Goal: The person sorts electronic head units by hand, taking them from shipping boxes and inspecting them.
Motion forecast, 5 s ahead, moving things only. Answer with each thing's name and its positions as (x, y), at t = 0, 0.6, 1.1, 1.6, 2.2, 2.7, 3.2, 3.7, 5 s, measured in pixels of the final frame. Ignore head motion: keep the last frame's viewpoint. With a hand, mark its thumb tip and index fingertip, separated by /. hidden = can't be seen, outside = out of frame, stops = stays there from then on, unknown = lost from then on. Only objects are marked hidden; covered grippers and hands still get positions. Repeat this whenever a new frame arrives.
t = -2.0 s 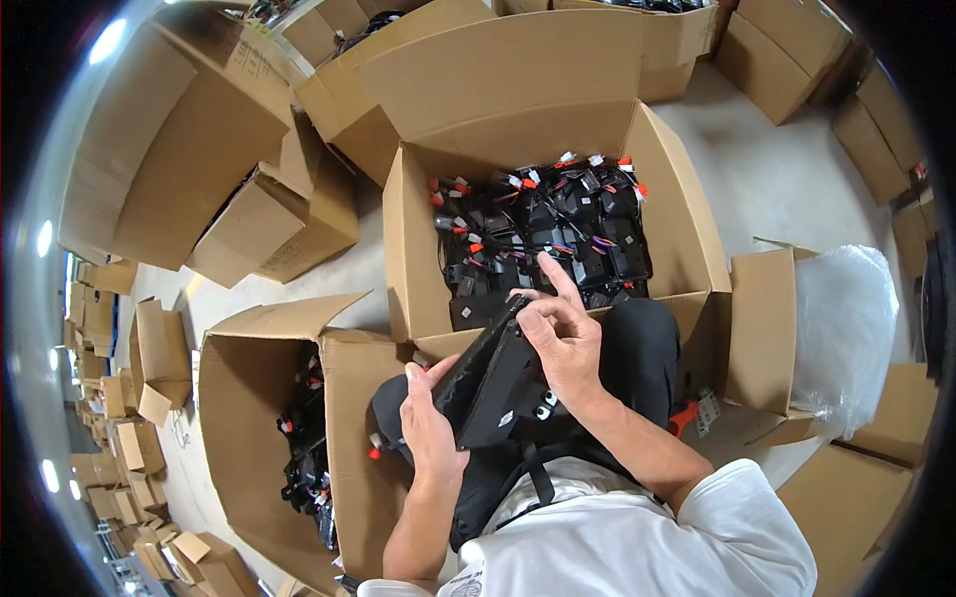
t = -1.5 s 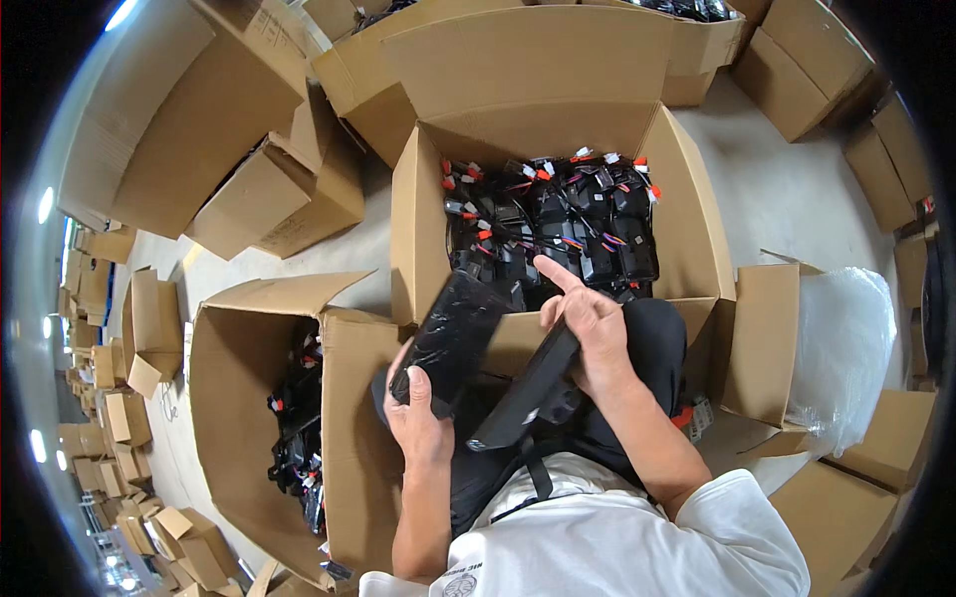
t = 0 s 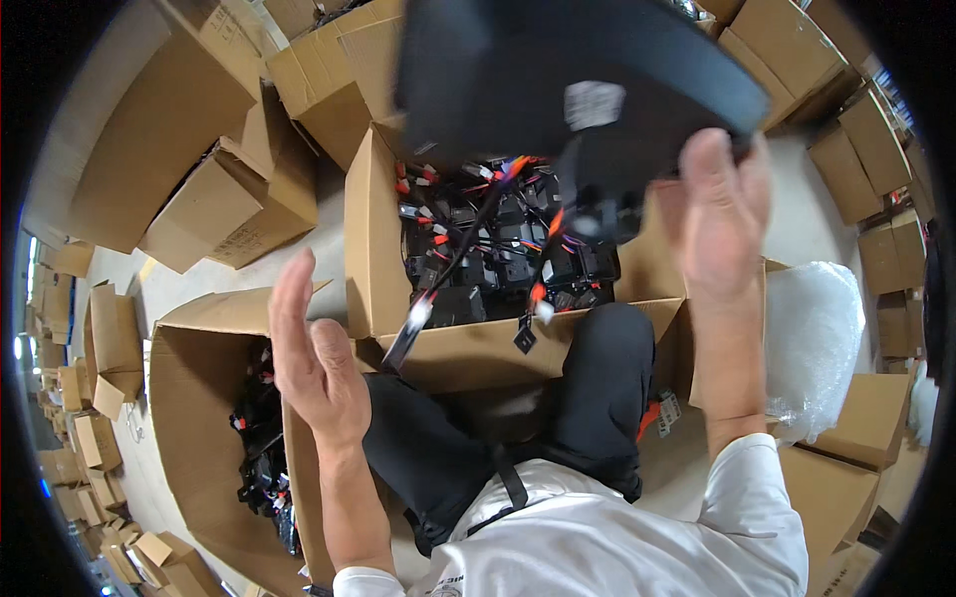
black head unit with cables: (575, 90) (571, 219) (521, 300) hidden hidden hidden hidden hidden hidden
black head unit with cables: hidden hidden hidden (248, 525) (280, 517) (140, 532) (268, 309) (191, 424) hidden
black head unit with cables: hidden hidden hidden hidden hidden hidden (271, 471) (189, 433) (234, 371)
left hand: (325, 319)/(305, 263) (367, 336)/(355, 321) (370, 347)/(345, 330) (298, 446)/(285, 435) (288, 549)/(269, 531) (172, 458)/(121, 432) (269, 482)/(269, 481) (197, 486)/(180, 477) (138, 408)/(139, 316)
right hand: (712, 142)/(686, 78) (629, 210)/(624, 174) (543, 297)/(540, 298) (571, 273)/(587, 278) (554, 251)/(558, 245) (169, 457)/(163, 388) (383, 241)/(358, 230) (260, 343)/(259, 327) (316, 363)/(332, 282)

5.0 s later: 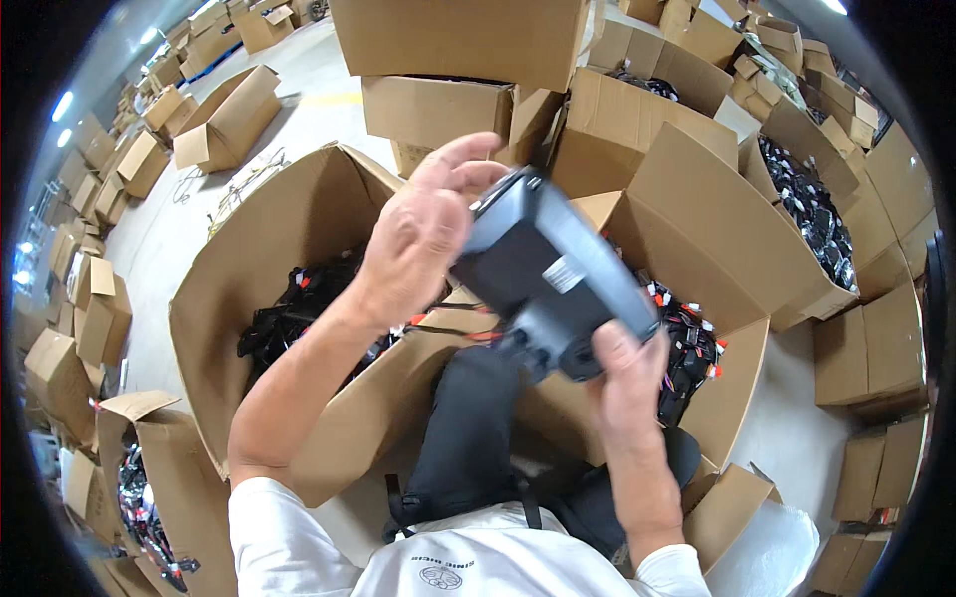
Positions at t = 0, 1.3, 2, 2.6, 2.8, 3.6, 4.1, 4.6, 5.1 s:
black head unit with cables: (556, 272) (684, 404) (649, 429) (659, 420) (652, 414) (652, 414) hidden hidden hidden
black head unit with cables: hidden hidden hidden hidden (334, 359) (341, 372) (339, 322) (604, 314) (667, 365)
left hand: (470, 197)/(492, 144) (595, 370)/(605, 367) (609, 360)/(615, 342) (455, 286)/(457, 269) (336, 261)/(325, 265) (370, 303)/(374, 319) (356, 136)/(391, 165) (358, 221)/(346, 232) (354, 314)/(344, 304)
right hand: (602, 323)/(612, 283) (690, 407)/(695, 400) (650, 440)/(660, 426) (666, 418)/(674, 403) (670, 417)/(675, 408) (664, 419)/(668, 416) (458, 393)/(464, 270) (664, 317)/(659, 284) (718, 357)/(720, 330)

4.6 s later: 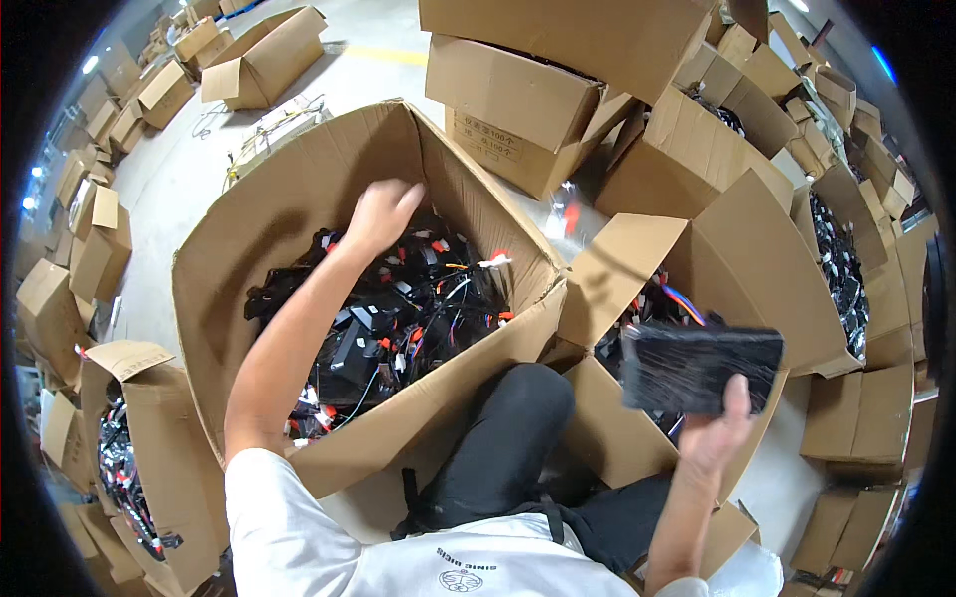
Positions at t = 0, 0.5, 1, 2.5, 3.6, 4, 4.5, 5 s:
black head unit with cables: (699, 369) (726, 419) (686, 384) hidden hidden hidden hidden hidden
black head unit with cables: hidden (393, 282) (648, 444) (776, 418) (659, 281) stops
black head unit with cables: hidden hidden hidden hidden hidden hidden (374, 324) (480, 214)
left hand: (423, 193)/(404, 202) (389, 290)/(377, 276) (583, 387)/(576, 346) (717, 428)/(705, 377) (674, 395)/(673, 364) (448, 343)/(446, 329) (385, 346)/(370, 334) (437, 167)/(464, 210)
right hand: (741, 378)/(738, 341) (767, 419)/(770, 391) (689, 359)/(685, 345) (738, 454)/(727, 427) (649, 285)/(635, 298) (670, 335)/(672, 351) (682, 382)/(680, 379) (516, 264)/(501, 193)

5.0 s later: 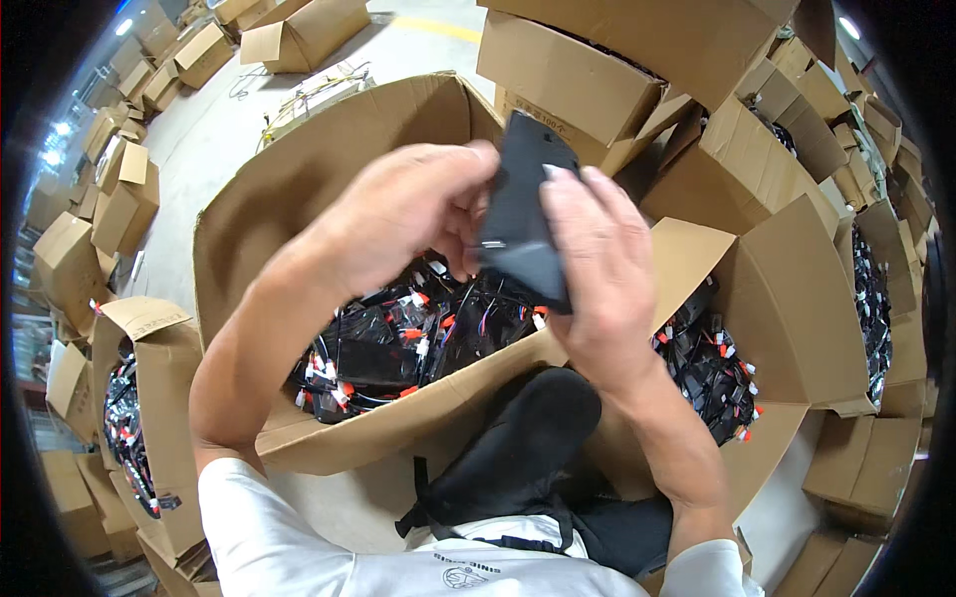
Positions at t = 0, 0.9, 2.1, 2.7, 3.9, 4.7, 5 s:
black head unit with cables: (526, 209) (694, 376) (675, 404) (634, 365) (831, 405) (711, 324) (694, 316)
black head unit with cables: hidden (403, 295) (397, 155) (703, 307) hidden hidden hidden
left hand: (483, 152)/(508, 203) (426, 301)/(404, 294) (369, 297)/(340, 218) (630, 432)/(625, 385) (688, 506)/(675, 505) (705, 309)/(693, 296) (704, 332)/(701, 319)
right hand: (558, 267)/(554, 190) (702, 418)/(728, 387) (701, 489)/(775, 447) (658, 553)/(674, 526) (835, 435)/(829, 410) (705, 334)/(694, 332) (683, 324)/(677, 331)

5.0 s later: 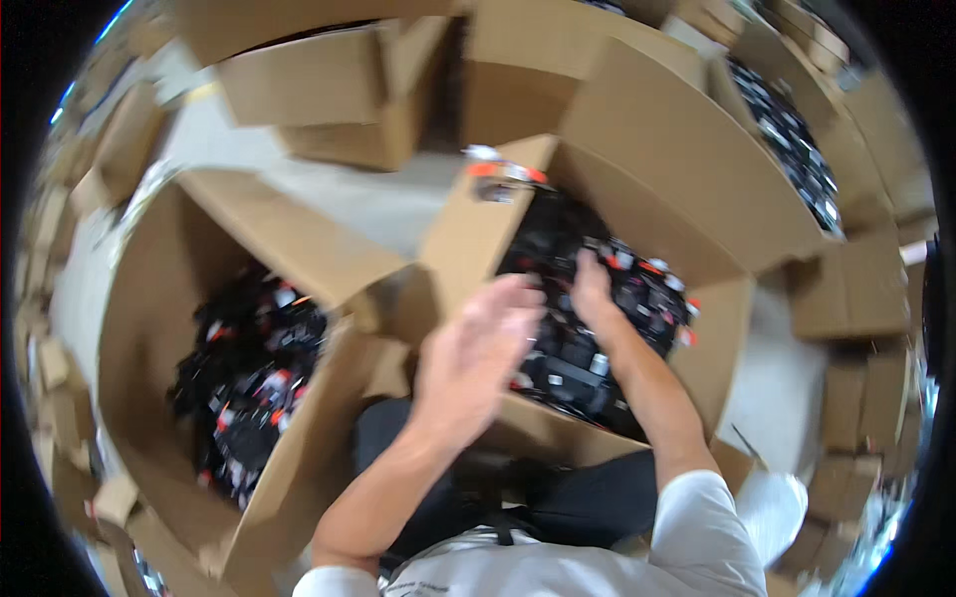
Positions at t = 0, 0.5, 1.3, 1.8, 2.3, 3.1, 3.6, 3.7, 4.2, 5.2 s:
black head unit with cables: (580, 243) hidden hidden hidden hidden (618, 277) (618, 277) (618, 277) hidden hidden
black head unit with cables: hidden hidden (199, 374) (120, 384) (290, 511) (431, 553) (733, 323) (719, 313) (669, 279) (622, 264)
black head unit with cables: hidden hidden hidden (94, 345) (270, 404) (428, 487) hidden hidden hidden hidden
left hand: (516, 312)/(524, 284) (244, 405)/(248, 385) (197, 378)/(187, 368) (102, 416)/(103, 374) (225, 523)/(183, 471) (340, 526)/(306, 444) (526, 359)/(531, 338) (564, 261)/(573, 244) (590, 283)/(595, 259) (574, 282)/(580, 253)
right hand: (576, 254)/(577, 262) (626, 252)/(622, 269) (684, 380)/(684, 392) (333, 413)/(336, 307) (372, 468)/(408, 369) (462, 544)/(457, 471) (732, 343)/(703, 314) (714, 313)/(688, 304) (667, 282)/(650, 280) (622, 262)/(628, 276)

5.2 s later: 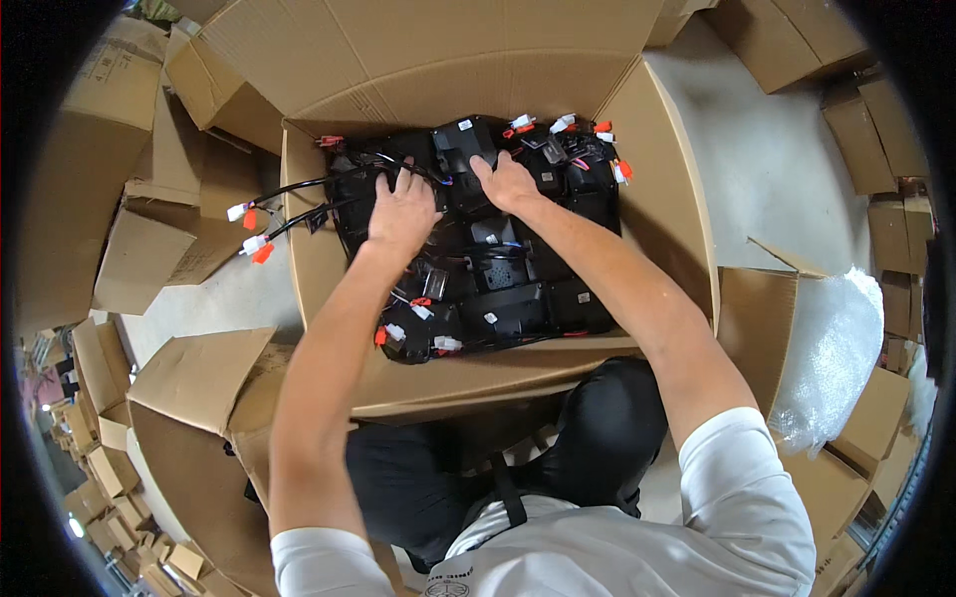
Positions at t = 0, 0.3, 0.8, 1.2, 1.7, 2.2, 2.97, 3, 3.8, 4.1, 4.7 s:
black head unit with cables: (322, 511) (322, 511) (322, 511) (328, 508) (265, 554) (236, 584) (255, 577) (259, 582) outside (411, 359) (550, 152)
black head unit with cables: hidden hidden hidden hidden (247, 547) (219, 538) (220, 542) (218, 543) hidden hidden hidden
left hand: (436, 218)/(419, 187) (249, 369)/(224, 324) (296, 504)/(294, 512) (344, 524)/(325, 510) (277, 566)/(262, 543) (222, 552)/(236, 532) (283, 575)/(264, 534) (293, 581)/(263, 537) outside/(215, 549) (402, 475)/(390, 445) (508, 213)/(496, 172)
right hand: (472, 156)/(501, 158) (459, 170)/(492, 174) (560, 250)/(565, 247) (509, 329)/(516, 298) (487, 362)/(487, 323) (232, 563)/(222, 521) outside outside outside/(322, 545) (584, 406)/(565, 256) (556, 159)/(559, 159)

